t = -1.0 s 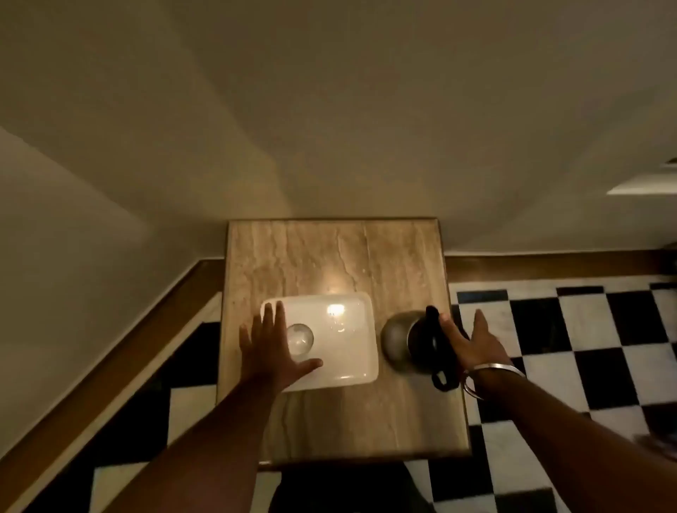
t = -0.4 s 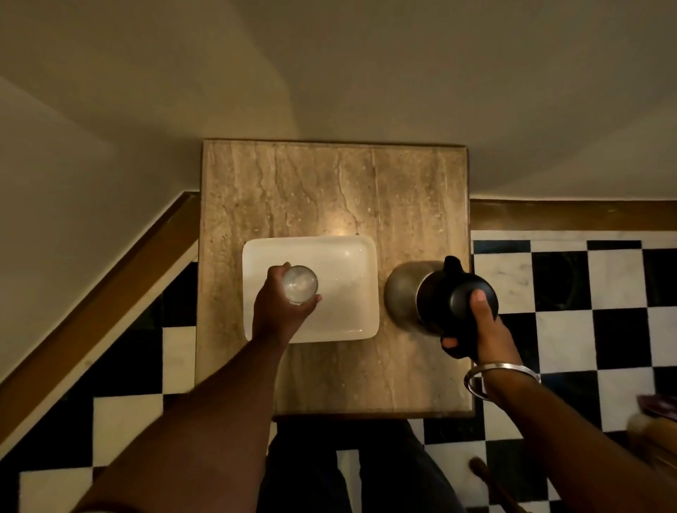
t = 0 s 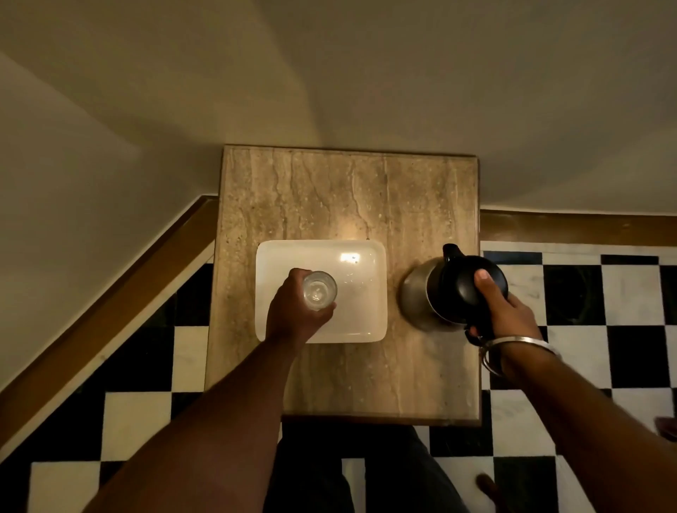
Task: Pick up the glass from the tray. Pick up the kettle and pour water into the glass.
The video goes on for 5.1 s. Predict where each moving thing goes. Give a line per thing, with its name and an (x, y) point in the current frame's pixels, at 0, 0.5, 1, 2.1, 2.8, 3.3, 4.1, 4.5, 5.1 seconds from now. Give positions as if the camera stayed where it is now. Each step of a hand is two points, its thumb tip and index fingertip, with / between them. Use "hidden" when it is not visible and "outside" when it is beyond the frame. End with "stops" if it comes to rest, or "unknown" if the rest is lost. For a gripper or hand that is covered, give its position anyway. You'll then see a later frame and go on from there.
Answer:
small clear drinking glass: (318, 291) (334, 287) (333, 271) hidden hidden hidden hidden hidden hidden
steel kettle with black lid: (450, 292) (480, 309) hidden hidden hidden hidden hidden hidden hidden
left hand: (340, 307)/(312, 276) (357, 312)/(329, 270) (396, 334)/(337, 220) unknown
right hand: (477, 273)/(472, 289) (502, 267)/(488, 258) unknown

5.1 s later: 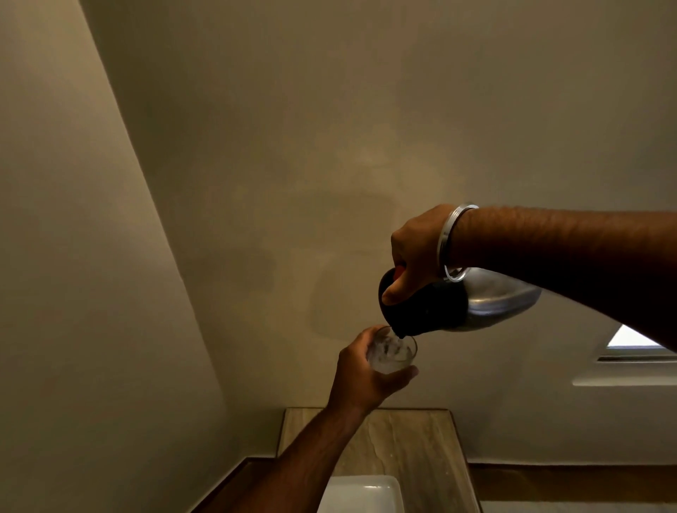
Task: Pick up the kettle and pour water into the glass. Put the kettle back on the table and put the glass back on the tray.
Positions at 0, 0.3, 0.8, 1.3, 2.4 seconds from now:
small clear drinking glass: (391, 353) (386, 354) (368, 396) (351, 476) outside
steel kettle with black lid: (459, 298) (458, 306) (429, 371) (445, 465) (441, 506)
left hand: (420, 367)/(391, 329) (415, 368)/(389, 332) (389, 411)/(365, 377) (366, 493)/(347, 460) outside/(352, 499)
right hand: (380, 298)/(418, 276) (382, 298)/(415, 286) (416, 332)/(433, 351) (470, 450)/(466, 466) (462, 503)/(473, 512)

